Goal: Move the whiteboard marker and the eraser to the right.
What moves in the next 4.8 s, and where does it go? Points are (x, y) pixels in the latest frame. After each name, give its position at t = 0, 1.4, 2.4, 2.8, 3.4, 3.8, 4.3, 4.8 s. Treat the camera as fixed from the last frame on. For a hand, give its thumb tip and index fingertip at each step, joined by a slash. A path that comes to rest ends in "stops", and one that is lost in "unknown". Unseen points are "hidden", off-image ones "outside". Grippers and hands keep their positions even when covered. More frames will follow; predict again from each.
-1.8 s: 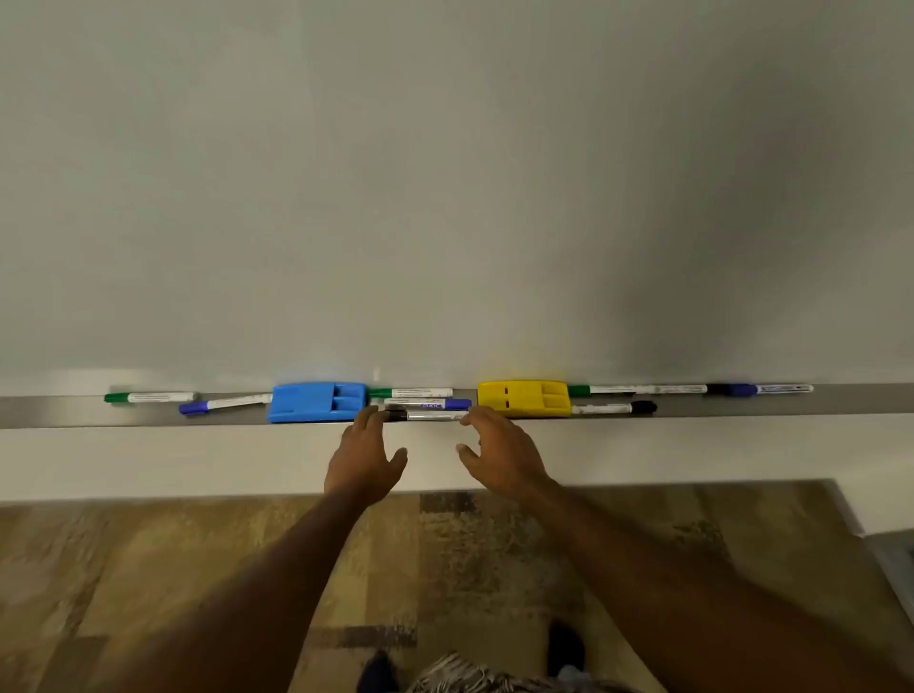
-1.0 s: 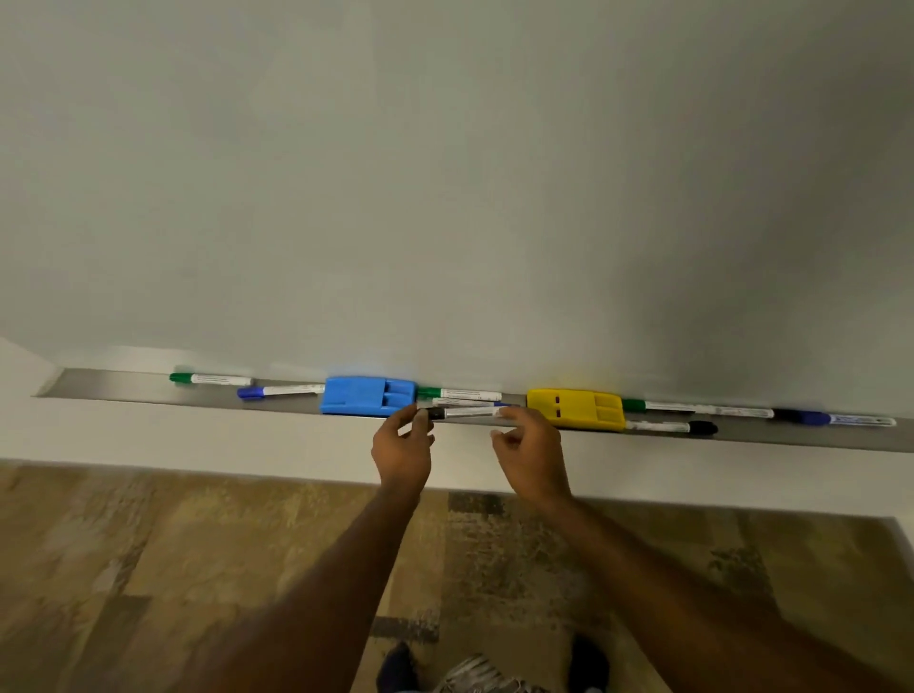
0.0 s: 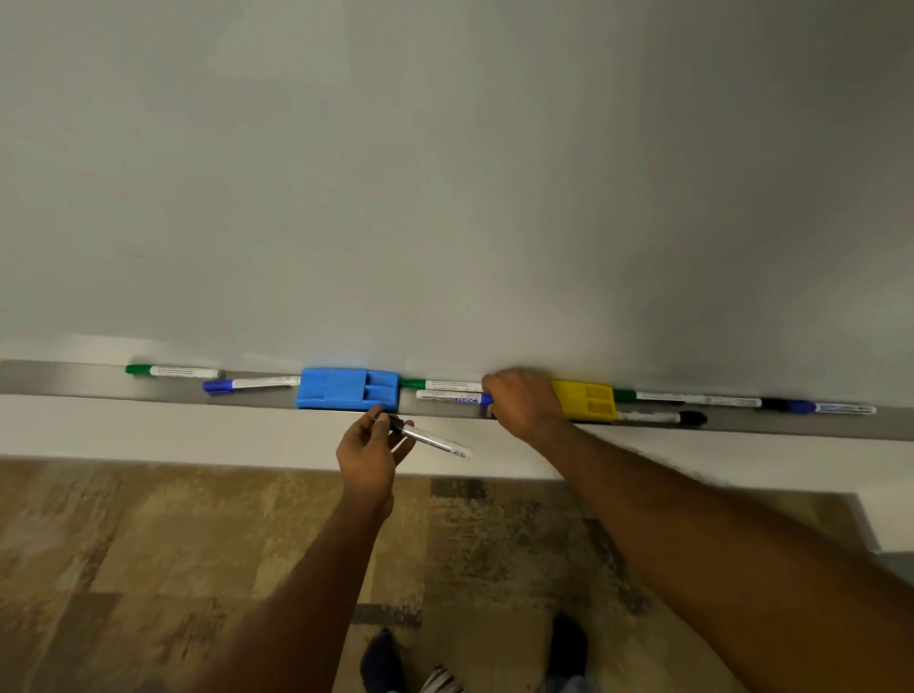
black-capped white marker: (431, 439) (507, 458) (590, 448) (634, 451) (749, 428) (744, 424) stops
blue-capped white marker: (457, 397) (665, 411) (635, 404) (659, 404) stops
left hand: (380, 422)/(383, 411) (511, 406)/(519, 410) (574, 408)/(567, 400) (605, 417)/(595, 410) (689, 449)/(674, 436) (678, 456)/(668, 445) (656, 460)/(645, 449) (654, 459)/(646, 449)
right hand: (492, 403)/(489, 390) (685, 369)/(662, 364) (647, 412)/(643, 399) (651, 435)/(638, 422) (763, 433)/(758, 424) (761, 427)/(752, 419) (755, 428)/(744, 421) (751, 437)/(747, 414)

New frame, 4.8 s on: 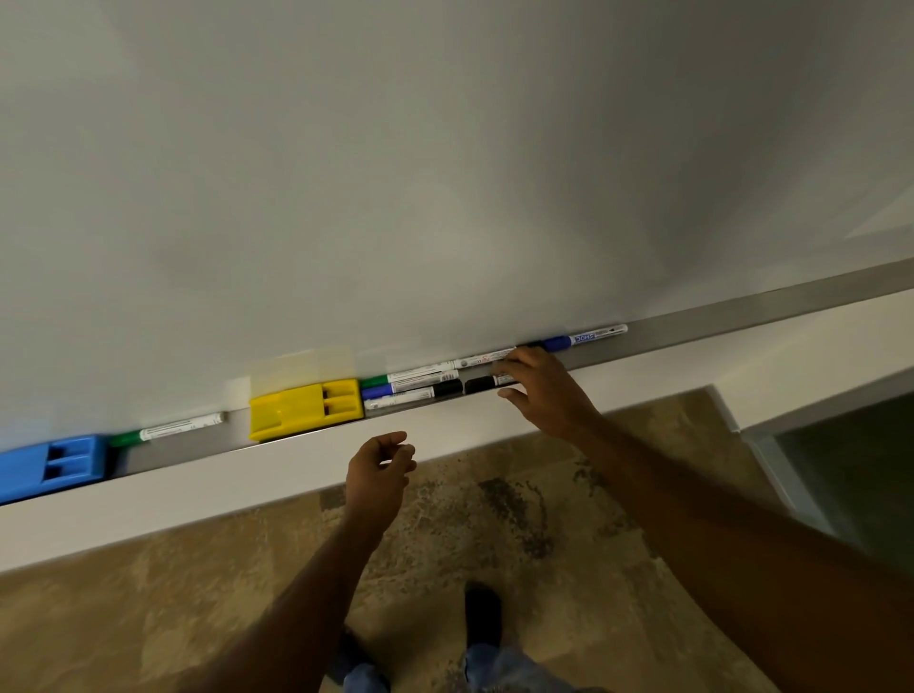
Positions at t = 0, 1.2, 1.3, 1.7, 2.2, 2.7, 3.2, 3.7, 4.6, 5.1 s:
green-capped white marker: (167, 429) (167, 429) (167, 429) (166, 434) (147, 443) (255, 431) (455, 397) (593, 354) (573, 355) (600, 348)
left hand: (404, 445)/(403, 434) (147, 475)/(140, 456) (141, 479)/(135, 463) (112, 487)/(112, 470) (87, 468)/(77, 461) (191, 428)/(205, 432) (378, 407)/(379, 400) (495, 424)/(488, 380) (495, 435)/(484, 391) (314, 453)/(315, 436)
right hand: (501, 392)/(496, 369) (173, 462)/(175, 448) (150, 450)/(149, 434) (171, 443)/(159, 429) (137, 452)/(143, 438) (231, 442)/(232, 424) (441, 401)/(439, 384) (587, 358)/(582, 346) (575, 350)/(571, 345) (385, 395)/(389, 395)

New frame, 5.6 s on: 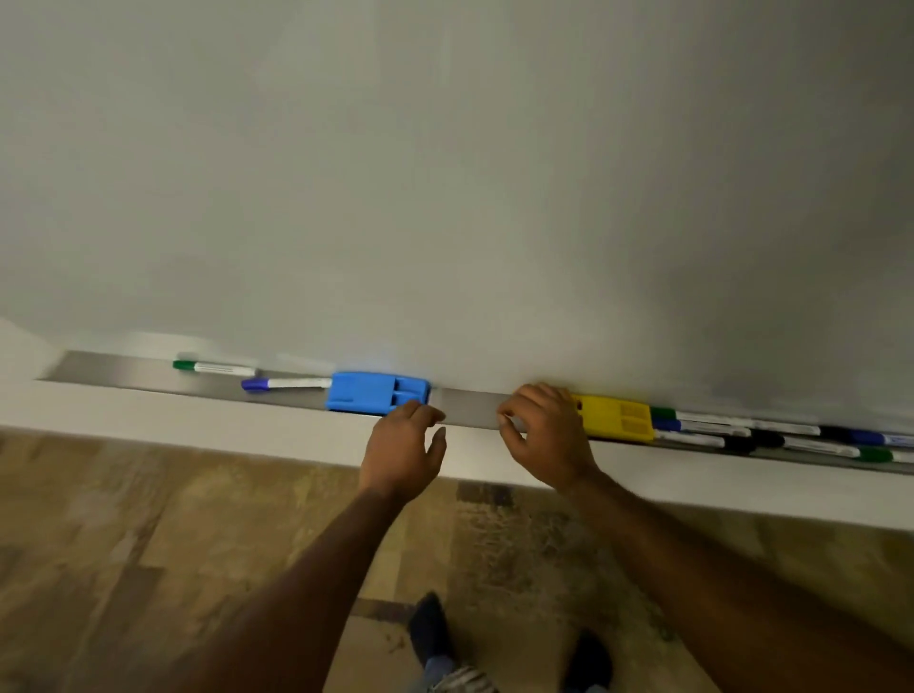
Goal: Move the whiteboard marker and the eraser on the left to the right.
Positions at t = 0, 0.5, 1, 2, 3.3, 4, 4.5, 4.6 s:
blue-capped white marker: (287, 383) (291, 386) (302, 389) (379, 403) (503, 403) (830, 439) (883, 463) (885, 460)
green-capped white marker: (214, 367) (214, 367) (214, 367) (215, 373) (492, 407) hidden hidden hidden
left hand: (442, 431)/(441, 419) (267, 393)/(285, 378) (273, 395)/(288, 381) (259, 368)/(153, 355) (525, 493)/(465, 375) (719, 489)/(701, 427) (790, 493)/(794, 466) (792, 491)/(796, 469)
right hand: (506, 417)/(508, 422) (405, 401)/(407, 405) (346, 390)/(347, 381) (375, 407)/(375, 390) (470, 416)/(486, 418) (823, 444)/(825, 432) (895, 465)/(886, 453) (897, 464)/(892, 456)

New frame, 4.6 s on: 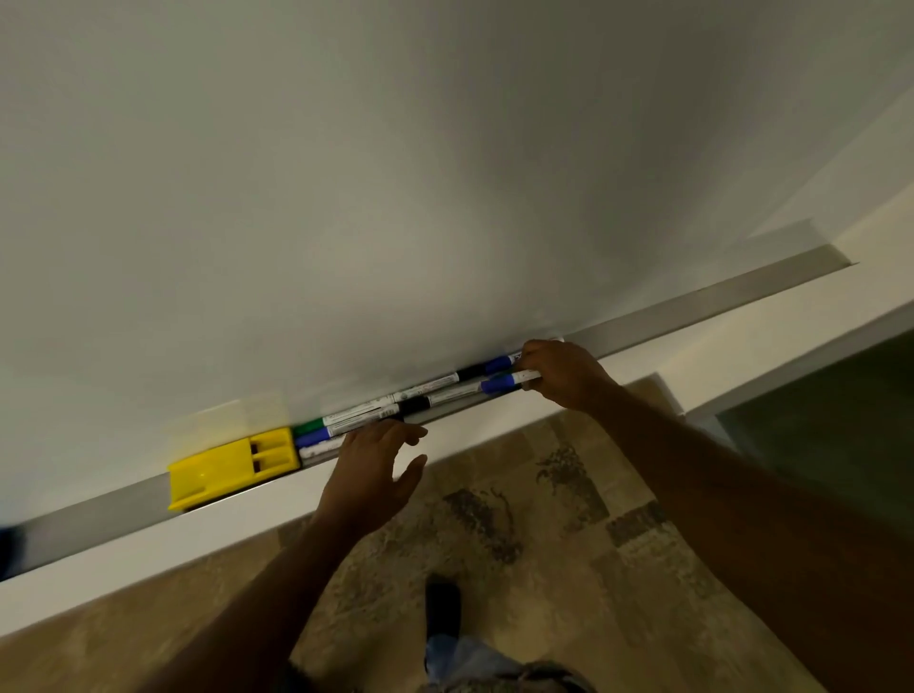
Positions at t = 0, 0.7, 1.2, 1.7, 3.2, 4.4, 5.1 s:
blue-capped white marker: (523, 377) (520, 391) (466, 412) (456, 404) (446, 405) stops
black-capped white marker: (328, 446) (328, 446) (328, 446) (328, 446) (328, 446) (328, 446) (356, 439)
left hand: (423, 460)/(424, 435) (451, 441)/(450, 428) (443, 429)/(445, 417) (424, 415)/(426, 401) (403, 449)/(407, 437) (339, 442)/(345, 435) (346, 447)/(342, 438)
right hand: (521, 382)/(521, 374) (513, 381)/(501, 389) (464, 410)/(460, 416) (475, 400)/(493, 390) (447, 416)/(454, 416) (418, 416)/(416, 407) (373, 444)/(381, 430)

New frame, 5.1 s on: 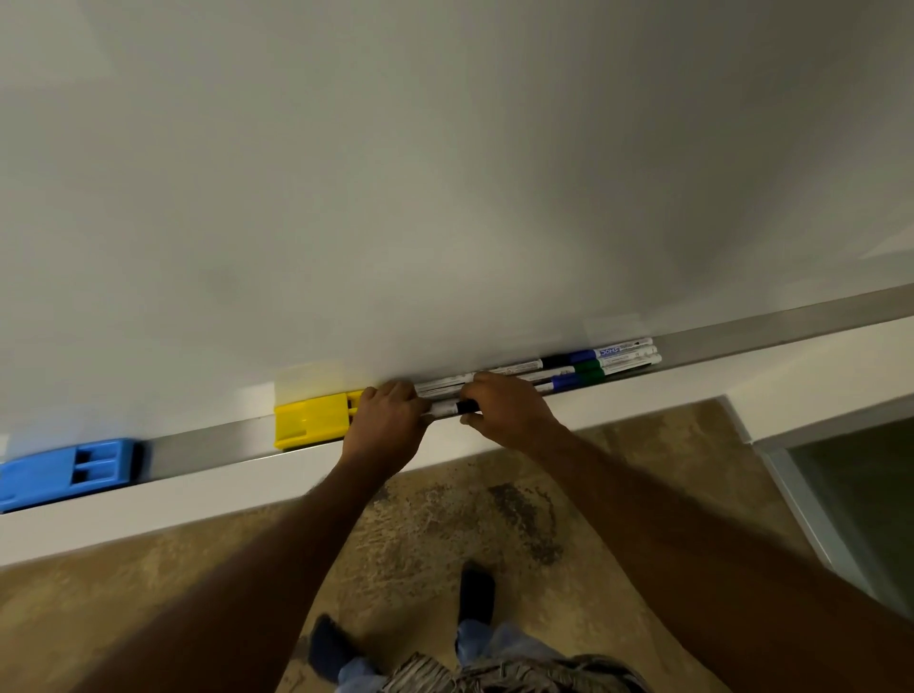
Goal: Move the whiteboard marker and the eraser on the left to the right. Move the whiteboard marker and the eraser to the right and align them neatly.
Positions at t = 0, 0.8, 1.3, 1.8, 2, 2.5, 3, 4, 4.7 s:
blue-capped white marker: (440, 394) (440, 394) (440, 394) (440, 394) (422, 398) (426, 404) (355, 412) (211, 431) (224, 436)
black-capped white marker: (441, 409) (432, 412) (364, 415) (198, 443) (206, 451) (215, 453) stops
left hand: (432, 414)/(426, 406) (422, 438)/(415, 417) (361, 426)/(362, 411) (196, 451)/(203, 436) (209, 453)/(217, 437) (209, 455)/(222, 437) (228, 451)/(225, 433) (208, 439)/(221, 417) (219, 449)/(228, 435)
right hand: (456, 416)/(463, 404) (444, 419)/(453, 401) (414, 424)/(420, 386) (429, 405)/(431, 398) (428, 400)/(430, 388) (427, 404)/(429, 398) (365, 419)/(373, 415) (325, 479)/(336, 469) (402, 473)/(406, 470)

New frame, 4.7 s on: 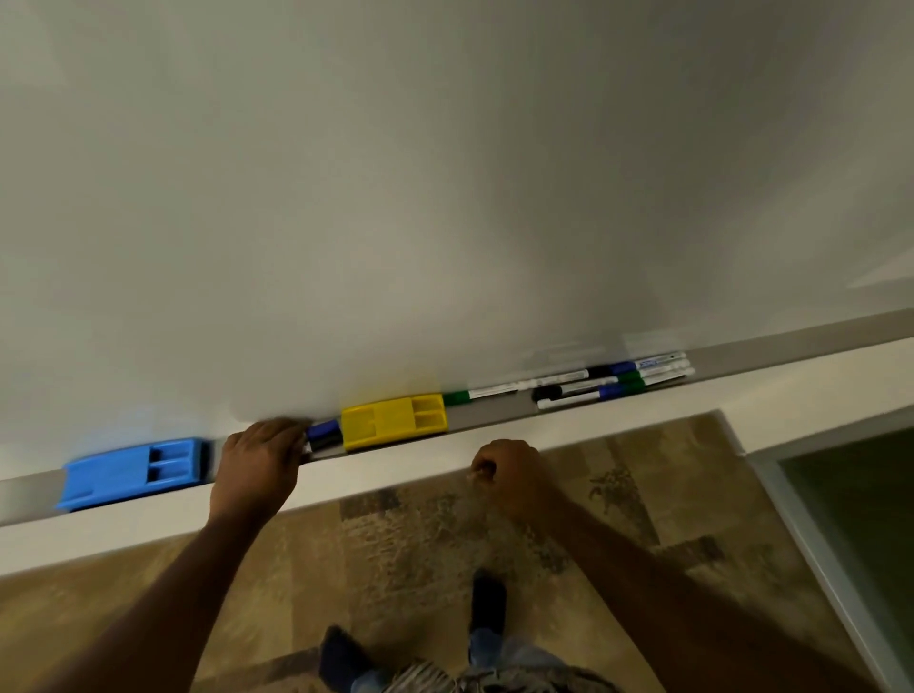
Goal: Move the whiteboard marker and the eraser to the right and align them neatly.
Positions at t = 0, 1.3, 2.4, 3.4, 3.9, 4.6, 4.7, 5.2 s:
blue-capped white marker: (580, 397) (580, 397) (584, 400) (527, 407) (504, 416) (500, 411) (500, 410) (504, 417)
left hand: (298, 448)/(301, 435) (589, 444)/(573, 417) (576, 423)/(561, 408) (510, 429)/(501, 414) (494, 443)/(487, 430) (510, 454)/(503, 435) (511, 450)/(498, 424) (513, 462)/(499, 429)
right hand: (472, 473)/(473, 471) (604, 411)/(627, 382) (610, 408)/(618, 387) (572, 422)/(569, 398) (538, 429)/(544, 399) (539, 432)/(544, 403) (540, 436)/(546, 401) (548, 441)/(554, 403)

